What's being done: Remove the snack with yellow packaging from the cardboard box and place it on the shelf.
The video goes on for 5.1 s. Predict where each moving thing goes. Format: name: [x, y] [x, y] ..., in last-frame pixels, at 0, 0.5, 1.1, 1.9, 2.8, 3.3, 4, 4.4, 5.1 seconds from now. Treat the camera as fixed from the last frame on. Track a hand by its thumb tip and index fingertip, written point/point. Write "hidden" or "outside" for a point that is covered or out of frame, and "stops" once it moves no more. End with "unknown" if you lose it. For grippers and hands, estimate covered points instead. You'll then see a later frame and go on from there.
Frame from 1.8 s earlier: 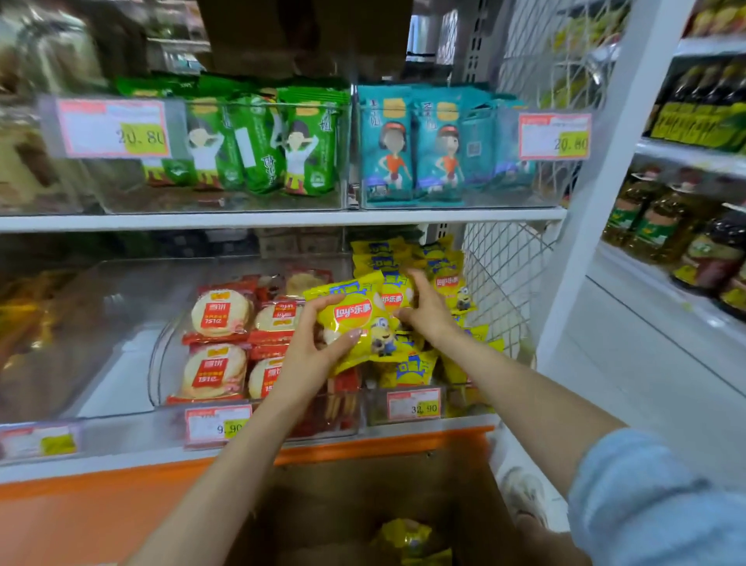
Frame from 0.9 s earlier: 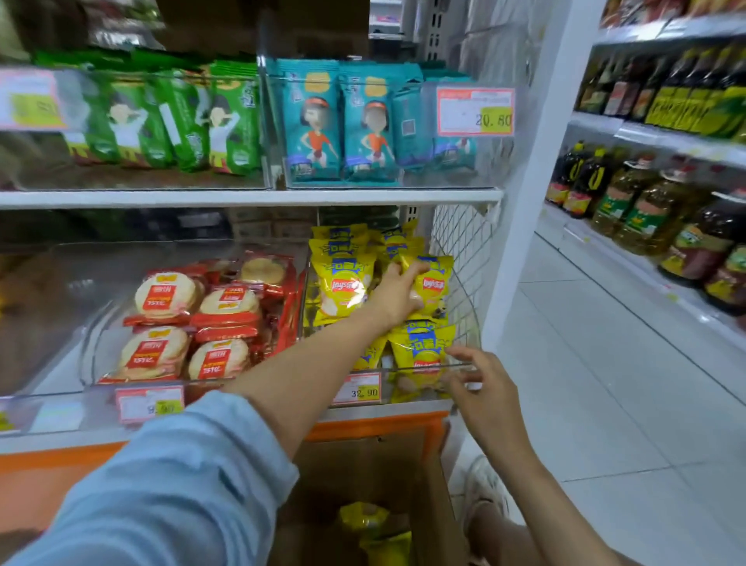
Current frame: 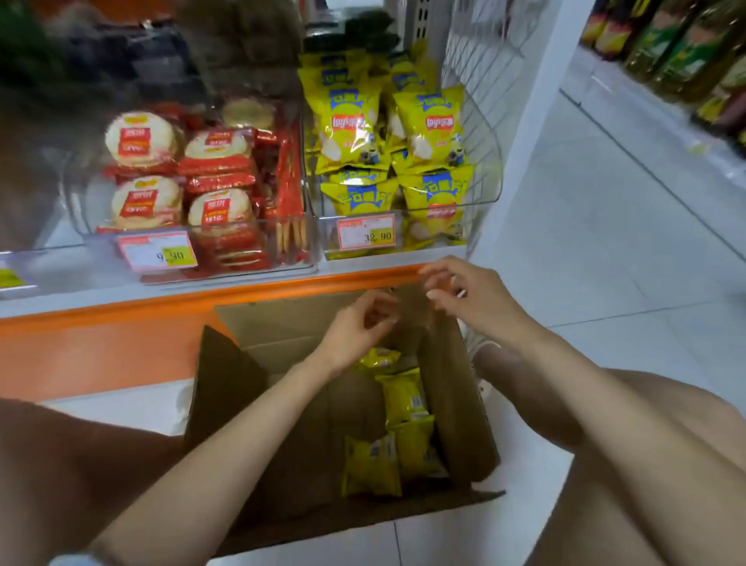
yellow Lay's chip bag: [380, 358] [378, 357] [382, 374] [393, 337] [405, 351] [401, 349] [394, 348] [394, 338] [425, 251]
yellow Lay's chip bag: [372, 466] [372, 466] [372, 466] [372, 466] [379, 455] [354, 434] [356, 419] [353, 387] [325, 291]
left hand: [390, 325]/[395, 307] [379, 371]/[358, 349] [355, 374]/[357, 370] [358, 334]/[359, 332] [362, 464]/[368, 444] [326, 434]/[344, 421] [358, 440]/[346, 411] [357, 407]/[350, 371] [332, 301]/[328, 243]
right hand: [430, 296]/[419, 275] [410, 333]/[400, 317] [411, 344]/[406, 335] [391, 350]/[374, 297] [405, 360]/[382, 323] [400, 357]/[378, 320] [393, 355]/[372, 317] [389, 349]/[373, 306] [436, 256]/[423, 199]

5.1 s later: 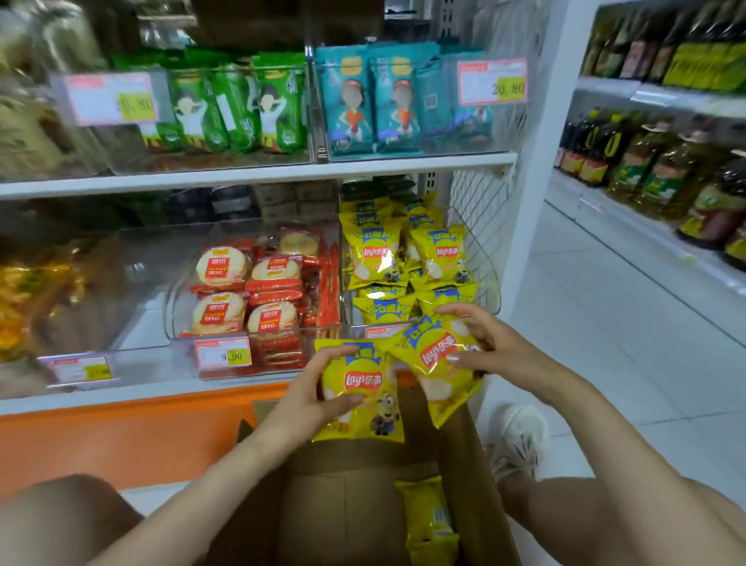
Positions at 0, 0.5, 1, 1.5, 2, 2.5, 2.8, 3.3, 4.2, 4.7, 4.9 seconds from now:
yellow Lay's chip bag: [438, 356] [385, 258] [370, 267] [365, 264] [365, 264] [371, 258] [382, 253] [382, 260] [382, 261] [381, 278] [381, 278]
yellow Lay's chip bag: [360, 389] [313, 286] [293, 291] [423, 256] [465, 257] [456, 257] [449, 251] [449, 256] [449, 257] [447, 248] [445, 248]
left hand: [362, 396]/[360, 348] [325, 300]/[317, 259] [304, 298]/[295, 260] [416, 267]/[418, 232] [456, 263]/[452, 229] [399, 302]/[388, 274] [396, 286]/[400, 253] [399, 293]/[400, 261] [397, 306]/[403, 293] [416, 233]/[417, 217] [414, 225]/[415, 215]
right hand: [447, 360]/[435, 315] [385, 272]/[400, 231] [386, 286]/[397, 230] [470, 309]/[465, 293] [482, 318]/[475, 306] [441, 296]/[438, 274] [437, 283]/[429, 261] [443, 297]/[430, 266] [446, 298]/[431, 276] [443, 298]/[434, 274] [439, 291]/[429, 272]

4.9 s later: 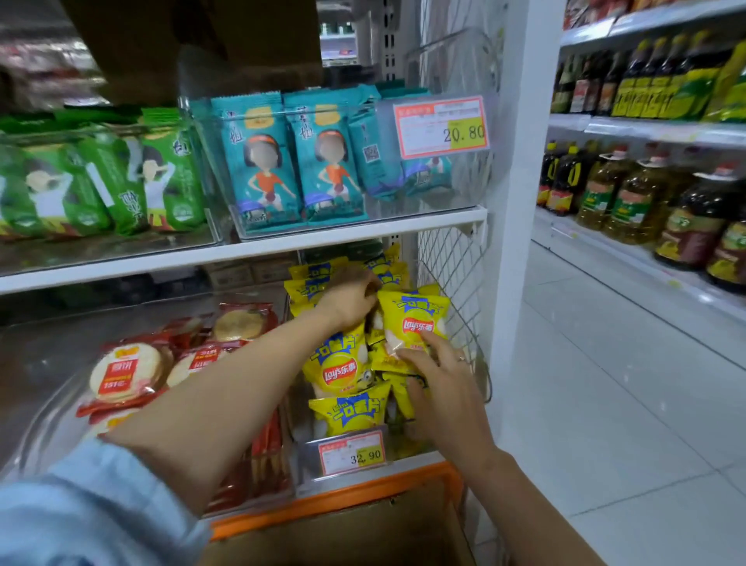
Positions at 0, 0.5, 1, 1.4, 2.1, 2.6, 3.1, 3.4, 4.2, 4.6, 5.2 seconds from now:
yellow Lay's chip bag: [338, 364] [338, 364] [338, 364] [345, 365] [342, 349] [338, 333] [338, 346] [339, 346] [335, 363] stops
yellow Lay's chip bag: [413, 326] [408, 329] [409, 327] [416, 328] [419, 340] stops
left hand: [376, 291]/[377, 278] [369, 280]/[368, 281] [359, 292]/[354, 283] [346, 376]/[339, 329] [345, 341]/[340, 309] [336, 319]/[337, 295] [340, 328]/[339, 305] [341, 331]/[336, 301] outside outside outside
right hand: [413, 380]/[398, 353] [408, 381]/[394, 350] [413, 379]/[393, 339] [416, 384]/[397, 345] [395, 391]/[375, 391] [361, 401]/[356, 404] [363, 396]/[364, 403] [373, 391]/[368, 381] [447, 517]/[433, 504] [414, 551]/[400, 536] [413, 545]/[406, 532]

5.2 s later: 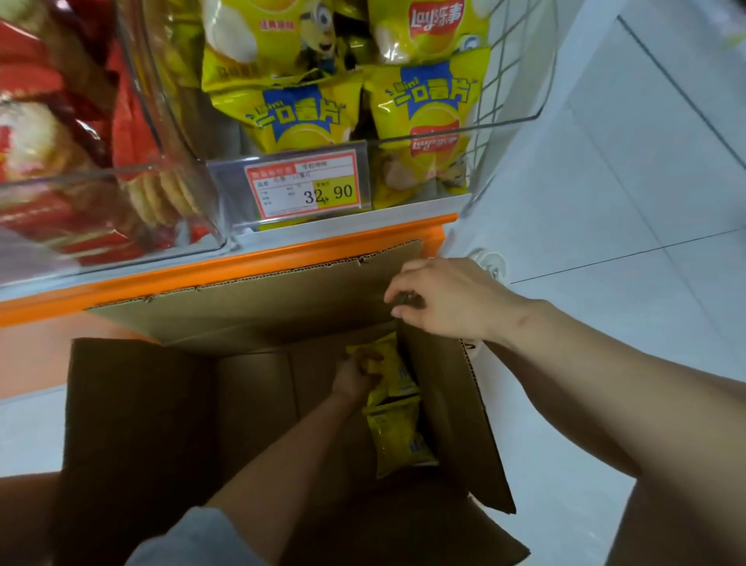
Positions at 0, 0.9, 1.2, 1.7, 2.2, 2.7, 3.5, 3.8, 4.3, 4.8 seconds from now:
yellow Lay's chip bag: [386, 369] [395, 355] [395, 334] [398, 314] [402, 313] [401, 311] [406, 310] [403, 316] [400, 308] [487, 56]
yellow Lay's chip bag: [399, 436] [399, 436] [399, 436] [399, 436] [402, 430] [422, 425] [426, 444] [392, 412] [326, 357] [240, 153]
left hand: [376, 382]/[381, 362] [356, 345]/[351, 307] [361, 352]/[348, 328] [372, 358]/[379, 358] [412, 442]/[376, 423] [399, 426]/[406, 418] [412, 455]/[394, 394] [383, 416]/[369, 393] [315, 366]/[299, 342] [180, 133]/[74, 37]
right hand: [385, 303]/[376, 291] [367, 360]/[380, 306] [386, 334]/[390, 288] [392, 314]/[380, 273] [394, 310]/[380, 271] [393, 309]/[380, 270] [398, 307]/[384, 270] [395, 312]/[376, 273] [402, 306]/[378, 246] [532, 52]/outside

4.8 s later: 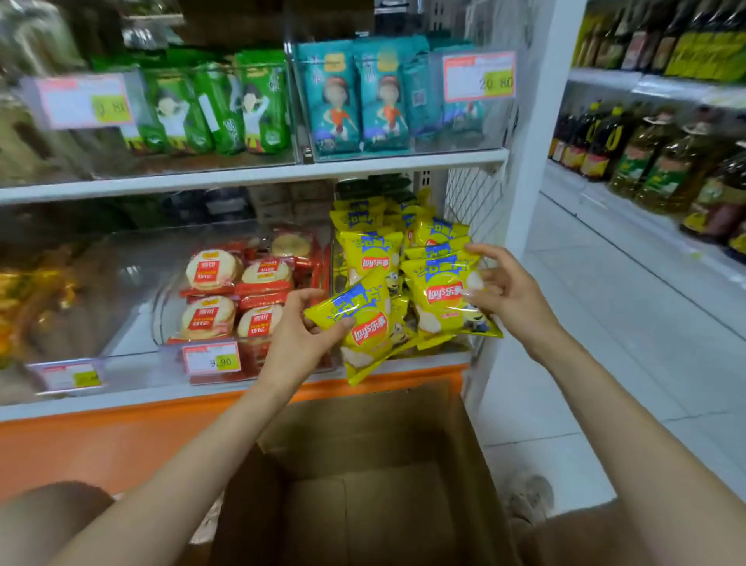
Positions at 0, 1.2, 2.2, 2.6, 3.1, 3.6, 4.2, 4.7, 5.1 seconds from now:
yellow Lay's chip bag: [448, 299] [438, 283] [422, 277] [427, 288] stops
yellow Lay's chip bag: [365, 326] [378, 285] [375, 284] [377, 289] stops
left hand: [350, 320]/[327, 295] [367, 334]/[380, 296] [385, 297]/[391, 260] [379, 298]/[391, 262] [379, 300]/[387, 261] [389, 293]/[396, 259] [430, 231]/[432, 210] [416, 233]/[418, 222] [415, 214]/[411, 211]
right hand: [462, 298]/[465, 252] [424, 305]/[435, 268] [407, 263]/[404, 246] [369, 256]/[371, 249] [371, 241]/[375, 247] [425, 257]/[423, 240] [428, 291]/[424, 258] [419, 288]/[426, 252] [421, 286]/[425, 252]

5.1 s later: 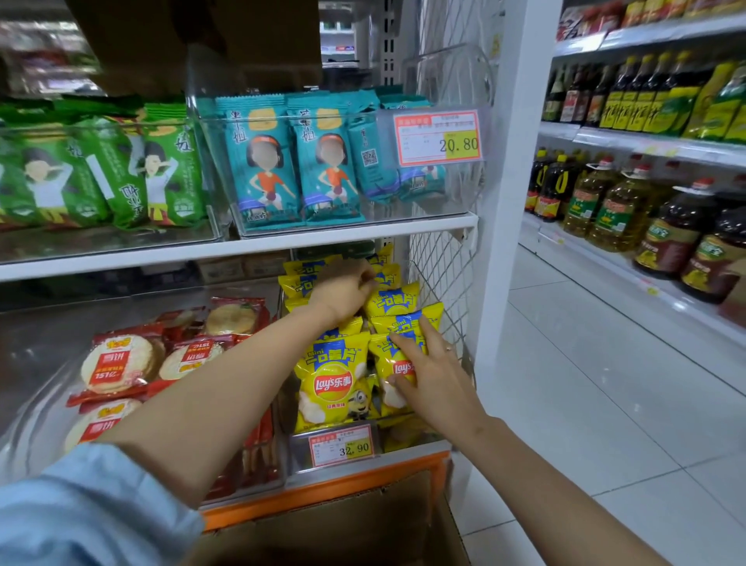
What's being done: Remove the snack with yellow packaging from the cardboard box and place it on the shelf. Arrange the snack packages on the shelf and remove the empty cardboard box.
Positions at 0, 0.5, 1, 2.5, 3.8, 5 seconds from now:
yellow Lay's chip bag: [333, 382] [333, 382] [333, 382] [337, 376] [304, 375] [304, 375]
left hand: [376, 279]/[372, 274] [357, 273]/[349, 269] [370, 262]/[370, 263] [338, 410]/[343, 371] [166, 413]/[155, 373] [251, 407]/[247, 390]
right hand: [388, 370]/[390, 327] [386, 368]/[387, 325] [384, 368]/[388, 322] [396, 378]/[398, 330] [283, 388]/[272, 355] [270, 379]/[260, 375]

